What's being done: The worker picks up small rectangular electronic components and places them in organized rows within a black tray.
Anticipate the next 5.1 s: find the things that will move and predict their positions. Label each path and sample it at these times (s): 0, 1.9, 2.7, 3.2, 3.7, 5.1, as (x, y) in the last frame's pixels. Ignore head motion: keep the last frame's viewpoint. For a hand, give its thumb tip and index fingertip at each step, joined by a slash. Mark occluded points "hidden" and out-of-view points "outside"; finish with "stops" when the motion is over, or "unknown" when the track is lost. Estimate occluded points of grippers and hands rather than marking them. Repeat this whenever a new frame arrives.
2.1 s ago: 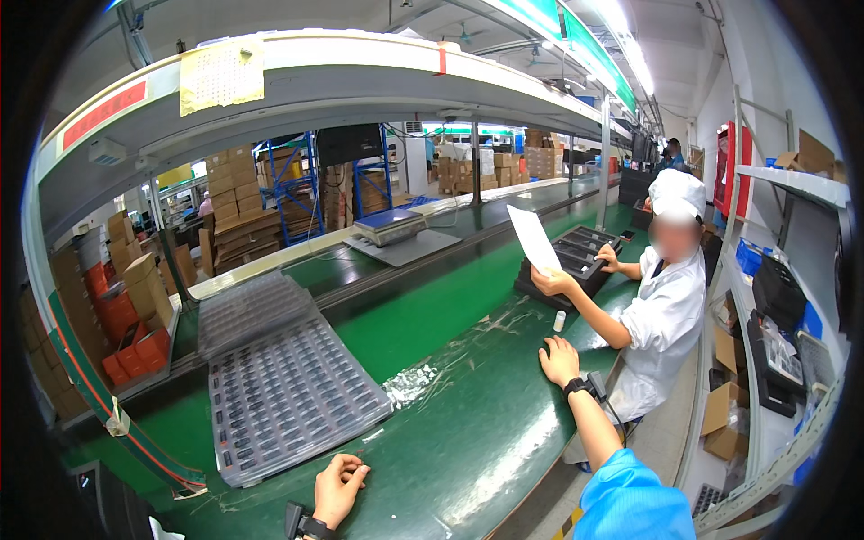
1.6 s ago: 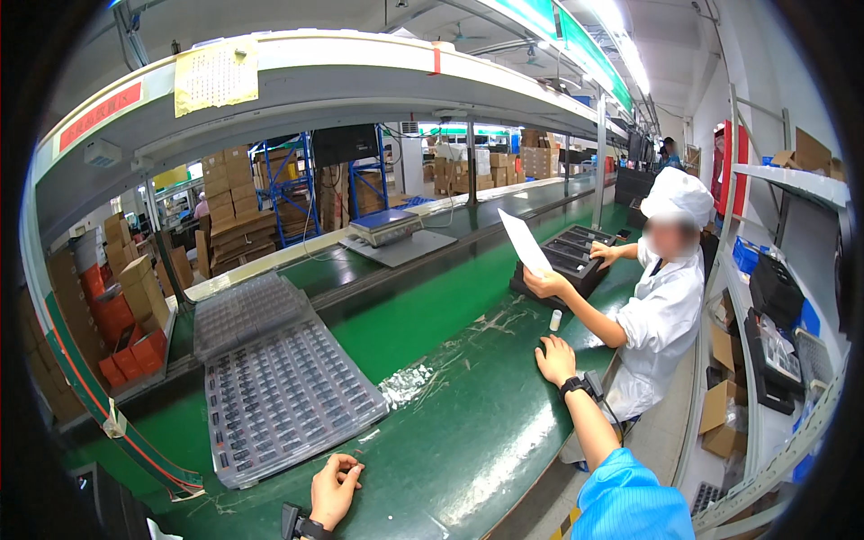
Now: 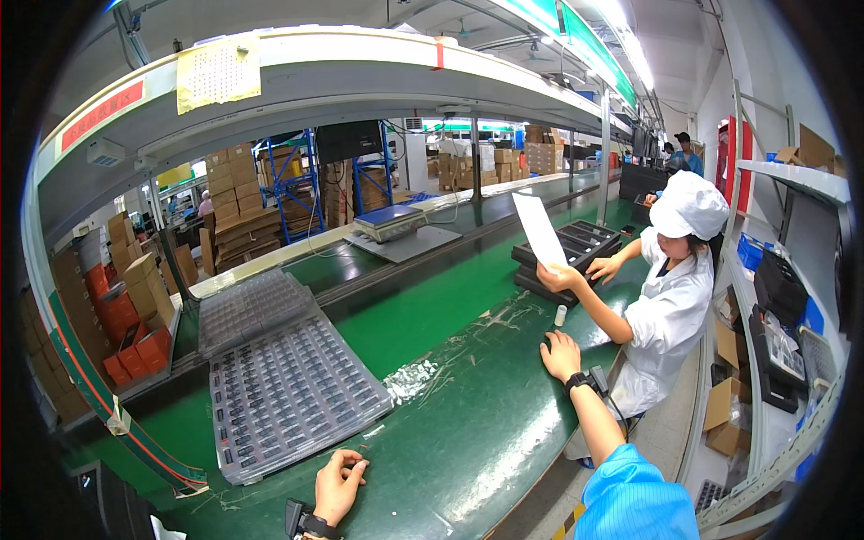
right hand: (543, 347)/(550, 334) (350, 526)/(352, 520) (348, 524)/(348, 517) (365, 516)/(366, 510) stops

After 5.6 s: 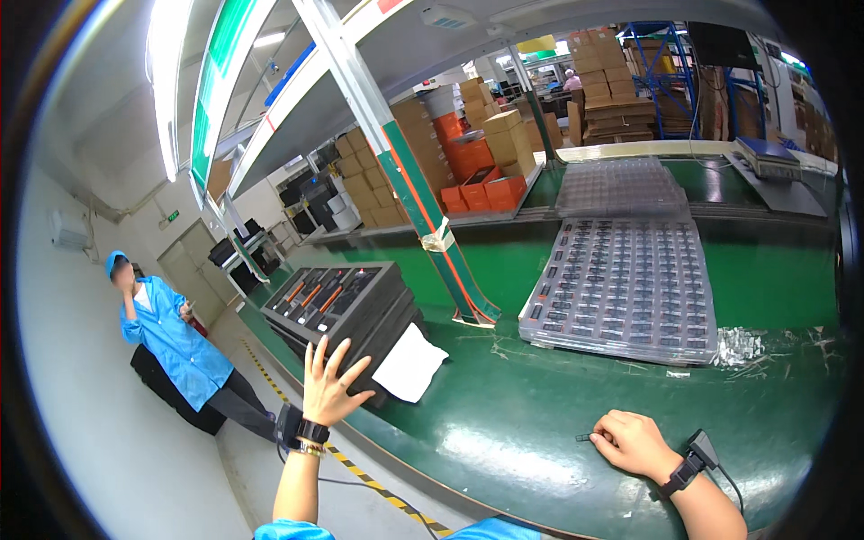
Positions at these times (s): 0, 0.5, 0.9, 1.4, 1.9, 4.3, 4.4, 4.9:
left hand: (365, 392)/(364, 361) (370, 396)/(367, 376) (359, 390)/(359, 368) (364, 411)/(361, 391) (518, 417)/(520, 413) unknown
right hand: (596, 439)/(602, 437) (596, 439)/(602, 437) (593, 437)/(598, 434) (583, 445)/(588, 437) (598, 421)/(607, 420) (632, 380)/(640, 383) (629, 383)/(638, 384) (616, 406)/(625, 403)

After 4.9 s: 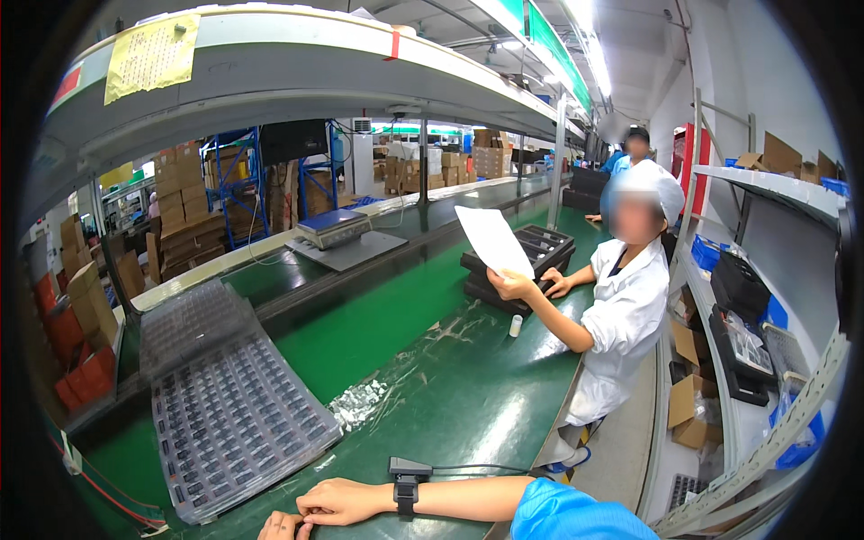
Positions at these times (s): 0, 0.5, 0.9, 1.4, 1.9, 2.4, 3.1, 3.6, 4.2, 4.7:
small dark electronic component: hidden (296, 515) (298, 517) (307, 517) (235, 483) hidden hidden hidden hidden hidden
left hand: (308, 527)/(300, 520) (298, 524)/(294, 519) (298, 527)/(298, 521) (311, 524)/(306, 514) (233, 495)/(230, 485) unknown
right hand: (309, 520)/(314, 512) (306, 516)/(309, 510) (304, 520)/(305, 513) (312, 526)/(308, 514) (315, 507)/(307, 492) (315, 501)/(309, 493) (317, 509)/(309, 501) (304, 516)/(290, 507) outside/(206, 539) (361, 520)/(342, 499)

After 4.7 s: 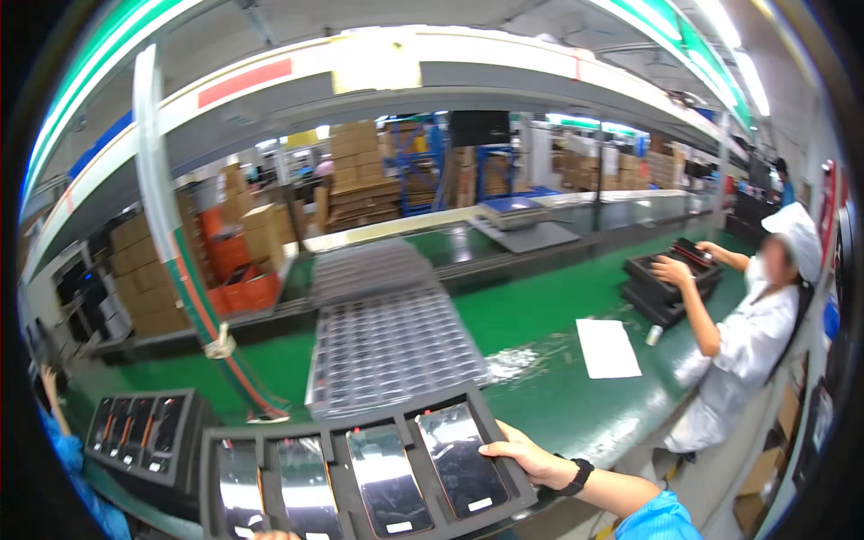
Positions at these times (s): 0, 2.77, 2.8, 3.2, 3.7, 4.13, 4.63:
black foam tray: (354, 478) (395, 485) stops
black phone with orange edge: (240, 486) (336, 488) (336, 498) (364, 492) (442, 474) (470, 444) (497, 431)
black phone with orange edge: (386, 479) (440, 478) (440, 478) (440, 478) hidden hidden hidden
black phone with orange edge: (460, 458) (498, 460) (498, 460) (498, 460) (498, 460) hidden hidden
left hand: (289, 538)/(293, 534) (358, 482)/(364, 485) (362, 483)/(366, 484) (376, 468)/(385, 476) (441, 456)/(456, 467) (465, 420)/(483, 426) (513, 414)/(520, 419)
right hand: (481, 446)/(471, 430) (484, 397)/(484, 403) (486, 396)/(485, 402) (492, 400)/(495, 409) (505, 398)/(505, 401) (493, 385)/(496, 389) (509, 386)/(496, 389)

